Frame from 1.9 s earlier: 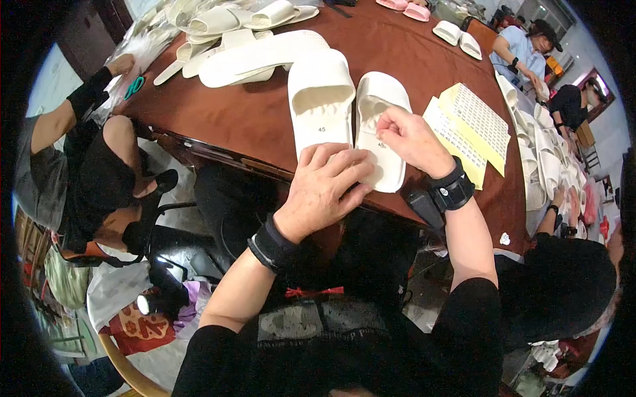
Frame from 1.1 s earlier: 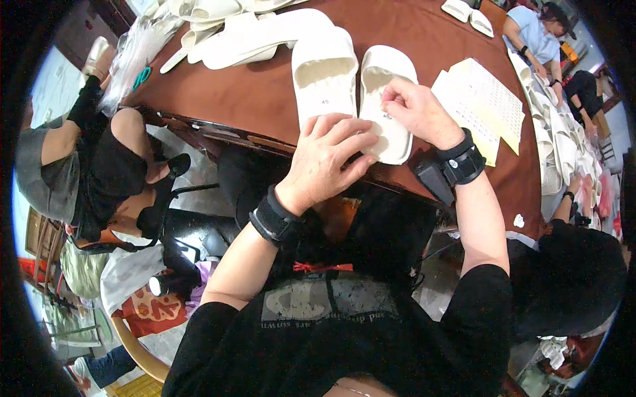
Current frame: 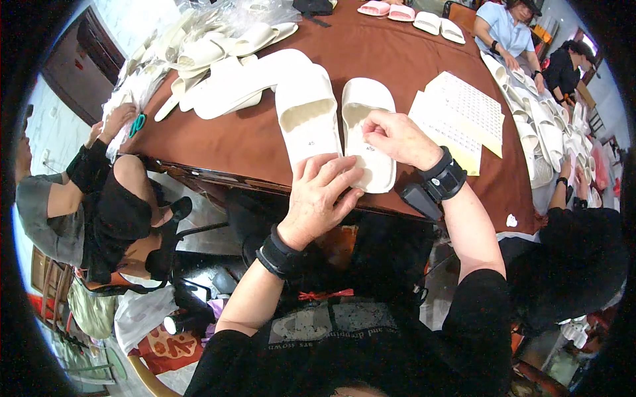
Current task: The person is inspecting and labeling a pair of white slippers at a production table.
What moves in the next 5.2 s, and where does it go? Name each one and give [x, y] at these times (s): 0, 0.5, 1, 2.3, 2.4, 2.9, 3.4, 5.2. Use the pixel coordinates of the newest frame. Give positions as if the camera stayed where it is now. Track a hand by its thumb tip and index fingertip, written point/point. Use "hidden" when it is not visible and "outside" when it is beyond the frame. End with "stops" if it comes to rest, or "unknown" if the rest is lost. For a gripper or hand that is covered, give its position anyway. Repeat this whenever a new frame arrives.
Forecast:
white slide slipper: [308, 119] [308, 119] [308, 119] [314, 138] [314, 123] [314, 123] [314, 123] [323, 134]
white slide slipper: [368, 133] [368, 133] [368, 133] [369, 135] [370, 133] [376, 126] [381, 129] [398, 147]
left hand: [354, 191]/[359, 171] [356, 191]/[360, 170] [356, 192]/[359, 170] [289, 140]/[290, 125] [293, 139]/[291, 121] [361, 176]/[367, 147] [357, 179]/[365, 156] [316, 133]/[296, 98]
right hand: [367, 137]/[370, 132] [367, 137]/[370, 131] [369, 137]/[371, 134] [372, 103]/[369, 83] [375, 105]/[372, 80] [378, 107]/[382, 70] [385, 109]/[391, 77] [438, 171]/[422, 149]

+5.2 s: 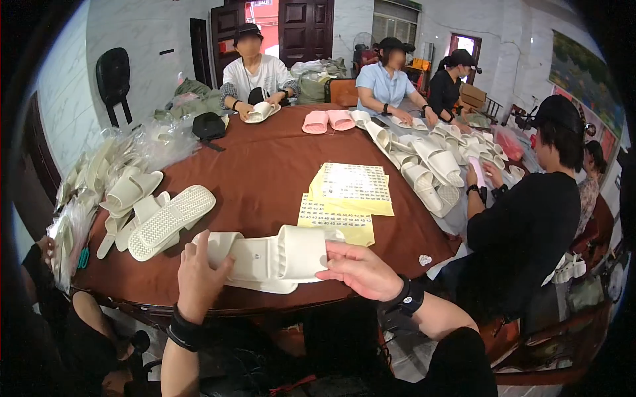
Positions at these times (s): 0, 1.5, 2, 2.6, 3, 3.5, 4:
white slide slipper: [234, 260] [223, 262] [231, 267] [401, 164] [436, 167] hidden hidden
white slide slipper: [288, 256] [270, 277] [274, 283] [409, 143] [447, 164] hidden hidden
white slide slipper: [172, 221] [172, 221] [172, 221] [172, 221] [172, 221] [170, 216] [188, 199]
white slide slipper: [149, 211] [149, 211] [149, 211] [154, 226] [157, 234] [160, 242] [165, 237]
left hand: [228, 260]/[206, 234] [230, 277]/[214, 254] [228, 281]/[215, 259] [150, 263]/[137, 242] [153, 263]/[139, 234] [144, 254]/[144, 227] [148, 240]/[150, 239]
right hand: [329, 260]/[312, 247] [293, 280]/[289, 247] [302, 287]/[292, 253] [422, 171]/[417, 168] [409, 197]/[404, 187] [360, 258]/[350, 252] [347, 270]/[336, 263]

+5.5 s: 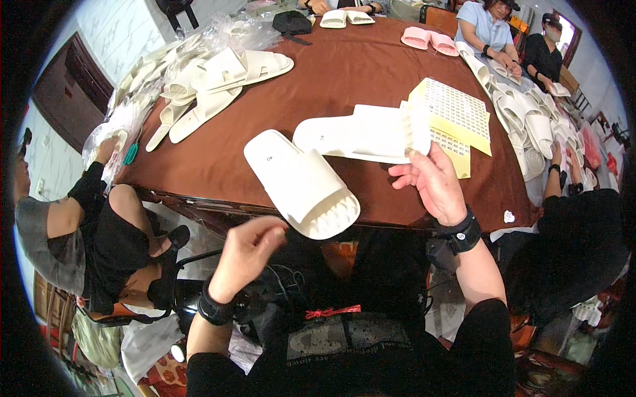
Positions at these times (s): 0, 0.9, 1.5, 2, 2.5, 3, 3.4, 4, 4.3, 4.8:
white slide slipper: [364, 135] [333, 138] [288, 142] stops
white slide slipper: [301, 184] [319, 199] [345, 162] [349, 153] stops
left hand: [277, 228]/[283, 225] [321, 170]/[328, 151] [318, 129]/[335, 116] [304, 148]/[312, 140] [335, 215]/[342, 197] [340, 205]/[343, 194] [344, 167]/[340, 165] [333, 157]/[335, 162] [333, 167]/[334, 173] [340, 188]/[339, 183]
right hand: [414, 150]/[405, 139] [389, 162]/[379, 161] [374, 147]/[382, 109] [378, 130]/[373, 103] [371, 162]/[356, 145] [365, 161]/[351, 146] [367, 161]/[350, 149] [365, 147]/[354, 137] [365, 158]/[351, 146] [368, 162]/[348, 151]

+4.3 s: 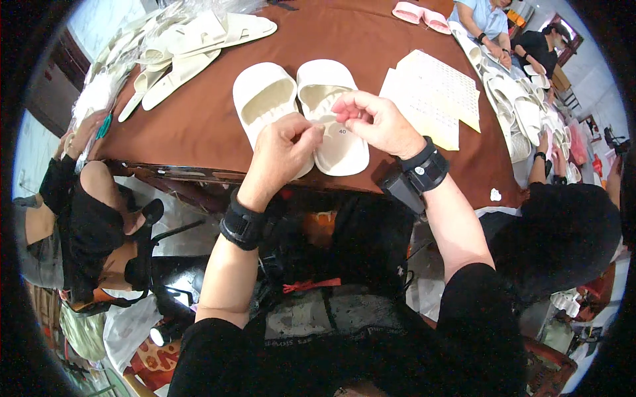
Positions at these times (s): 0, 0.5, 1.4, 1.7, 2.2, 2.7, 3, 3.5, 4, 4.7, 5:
left hand: [315, 130]/[314, 137] [321, 152]/[320, 147] stops
right hand: [348, 122]/[334, 109] [352, 126]/[332, 114] [352, 127]/[334, 115] [354, 128]/[336, 117] [345, 126]/[334, 118] [348, 123]/[334, 115] [346, 124]/[332, 117] [347, 126]/[335, 117] [344, 125]/[333, 120] [349, 124]/[340, 117] [353, 124]/[344, 118]

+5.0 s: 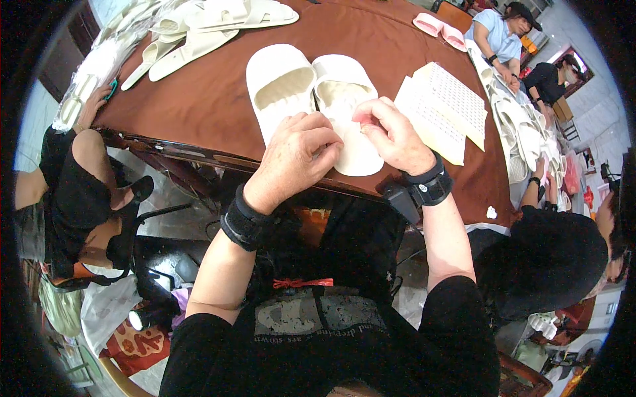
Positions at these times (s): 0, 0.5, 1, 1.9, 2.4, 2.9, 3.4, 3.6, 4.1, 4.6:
left hand: [335, 147]/[333, 144] [333, 149]/[332, 146] [334, 150]/[335, 148] [334, 146]/[345, 130] [333, 146]/[345, 130] [334, 147]/[345, 133] [336, 147]/[340, 141] [327, 140]/[335, 133] [244, 129]/[251, 121] [255, 150]/[261, 139]
right hand: [367, 125]/[359, 118] [370, 119]/[360, 107] [358, 108]/[341, 110] [361, 112]/[342, 109] [368, 110]/[349, 105] [377, 122]/[356, 116] [388, 146]/[367, 139] [413, 136]/[386, 128] [525, 130]/[521, 99] [535, 130]/[530, 101]

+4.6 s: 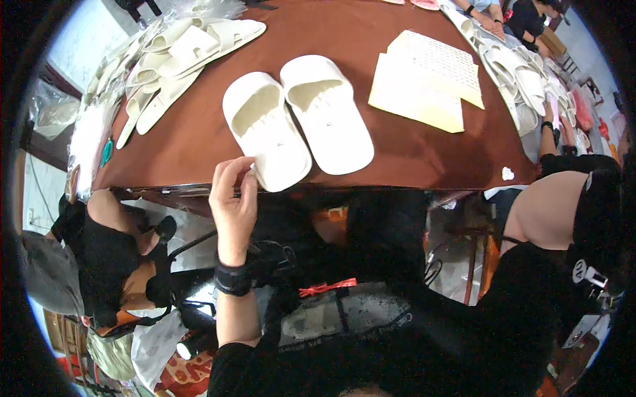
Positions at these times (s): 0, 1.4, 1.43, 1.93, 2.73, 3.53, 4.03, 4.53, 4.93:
white slide slipper: [265, 130] [264, 132] [264, 132] [233, 116] [260, 81] [247, 72] [342, 63] [321, 63] [346, 62]
white slide slipper: [326, 113] [332, 111] [332, 110] [342, 86] [318, 136] [289, 139] [354, 154] [362, 152] [389, 133]
left hand: [248, 174]/[250, 162] [278, 178]/[293, 182] [278, 178]/[293, 182] [275, 176]/[285, 173] [315, 184]/[310, 170] [277, 183]/[290, 176] [330, 196]/[337, 185] [348, 197]/[353, 186] [375, 197]/[378, 188]
right hand: [517, 74]/[498, 40] [321, 78]/[318, 59] [323, 76]/[321, 56] [396, 46]/[401, 59] [369, 156]/[345, 150] [397, 182]/[370, 159] [375, 192]/[361, 174] [388, 175]/[372, 150] [421, 153]/[403, 137]

